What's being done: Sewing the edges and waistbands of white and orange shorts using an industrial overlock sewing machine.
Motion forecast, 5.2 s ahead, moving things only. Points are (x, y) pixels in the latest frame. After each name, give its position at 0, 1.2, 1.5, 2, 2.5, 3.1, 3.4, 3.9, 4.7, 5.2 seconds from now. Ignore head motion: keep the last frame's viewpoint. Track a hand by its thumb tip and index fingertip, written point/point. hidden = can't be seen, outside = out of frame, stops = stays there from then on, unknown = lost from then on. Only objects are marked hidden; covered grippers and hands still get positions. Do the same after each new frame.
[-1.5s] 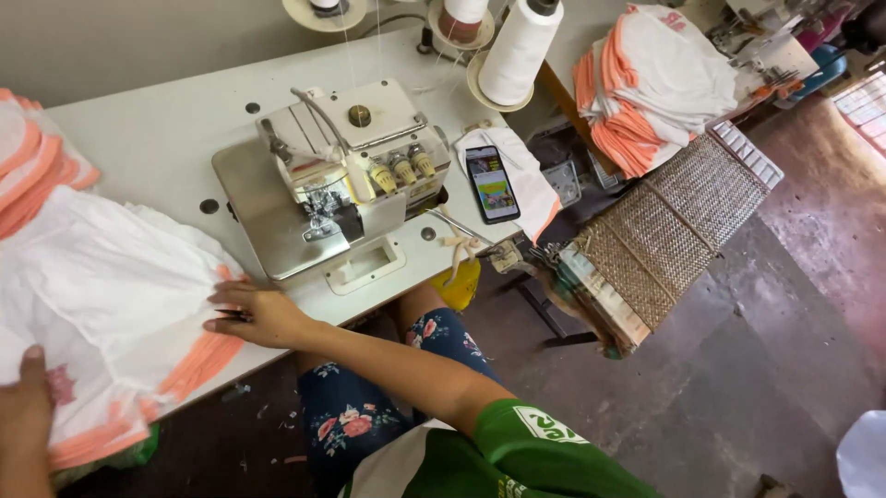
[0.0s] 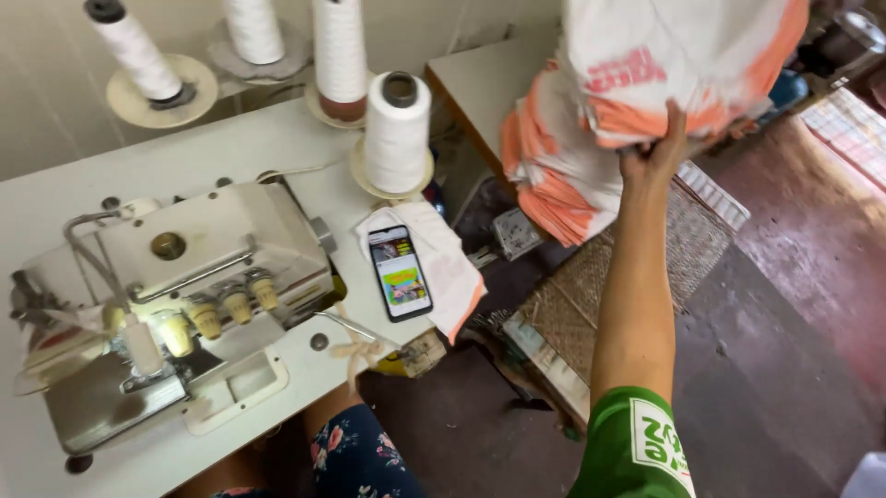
stack of white shorts with orange trim: (678, 62) hidden hidden hidden hidden hidden hidden hidden (488, 179) (488, 179)
white shorts with orange trim and pink print: hidden hidden hidden hidden outside outside outside outside outside (161, 460)
small black thread snips: hidden hidden (343, 416) outside (337, 480) outside (247, 477) (254, 468) (248, 456) (297, 382)
right hand: (670, 104)/(655, 111) (367, 287)/(362, 271) (334, 361)/(302, 378) outside outside/(318, 493) outside (231, 497)/(246, 488) (238, 493)/(239, 479) (187, 495)/(206, 479) (250, 397)/(260, 385)

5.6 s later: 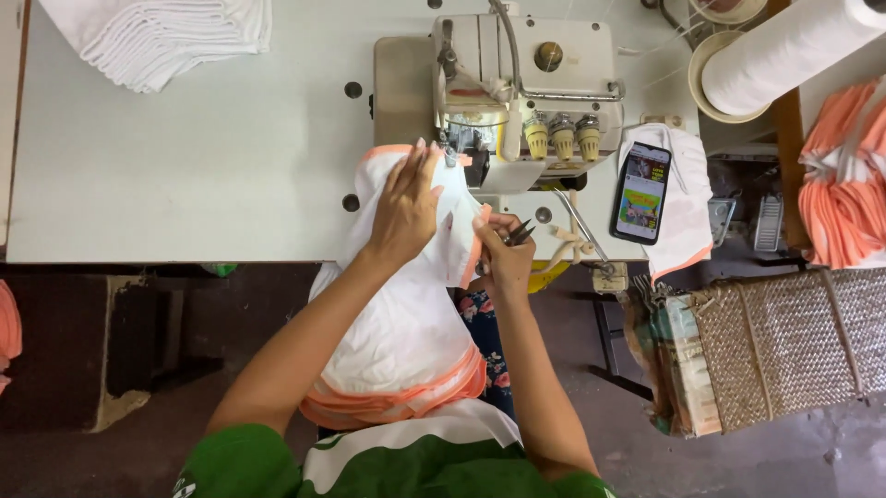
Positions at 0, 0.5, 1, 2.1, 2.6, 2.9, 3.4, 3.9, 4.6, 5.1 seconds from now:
white shorts with orange trim and pink print: (415, 221) (418, 218) (417, 213) (400, 130) (362, 124) (415, 101) (404, 192) (396, 175) (400, 230) (330, 332)
small black thread snips: (516, 235) (511, 217) (507, 215) (488, 202) (496, 224) (480, 236) (492, 223) (438, 187) (455, 191) (451, 245)
left hand: (440, 183)/(437, 150) (442, 161)/(439, 143) (428, 173)/(424, 181) (389, 207)/(417, 187) (370, 128)/(335, 126) (363, 170)/(373, 190) (431, 185)/(435, 155) (422, 149)/(433, 115) (389, 188)/(372, 169) (314, 282)/(319, 257)
right hand: (479, 220)/(484, 219) (473, 208)/(477, 204) (476, 202)/(469, 206) (452, 187)/(455, 206) (462, 206)/(469, 232) (469, 197)/(450, 216) (457, 212)/(460, 218) (424, 179)/(425, 177) (446, 204)/(437, 184) (423, 263)/(426, 251)

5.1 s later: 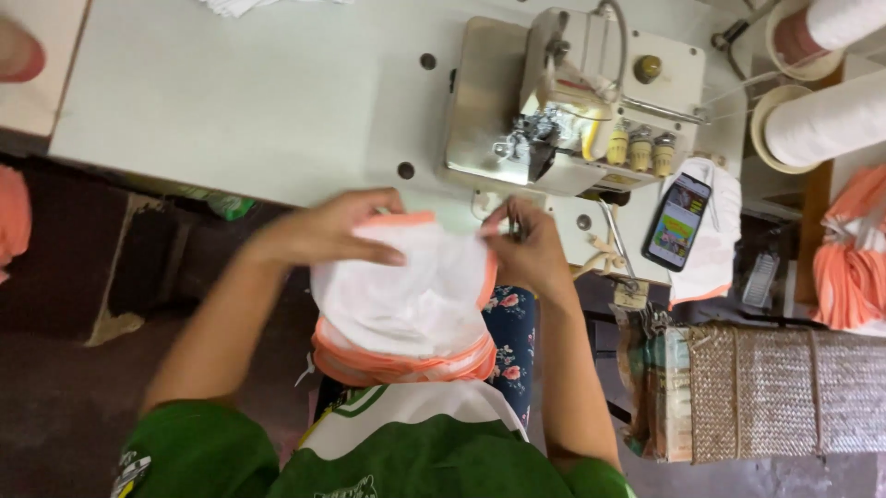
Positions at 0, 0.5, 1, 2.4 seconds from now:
white shorts with orange trim and pink print: (404, 279) (321, 127) (350, 136) (350, 136)
white shorts with orange trim and pink print: hidden (387, 294) (404, 292) (405, 294)
small black thread snips: (514, 225) (419, 193) (467, 336) (456, 269)
left hand: (390, 231)/(396, 209) (238, 181)/(259, 169) (375, 352)/(375, 347) (405, 267)/(400, 261)
right hand: (483, 237)/(488, 227) (397, 188)/(395, 176) (452, 351)/(445, 347) (437, 281)/(438, 272)

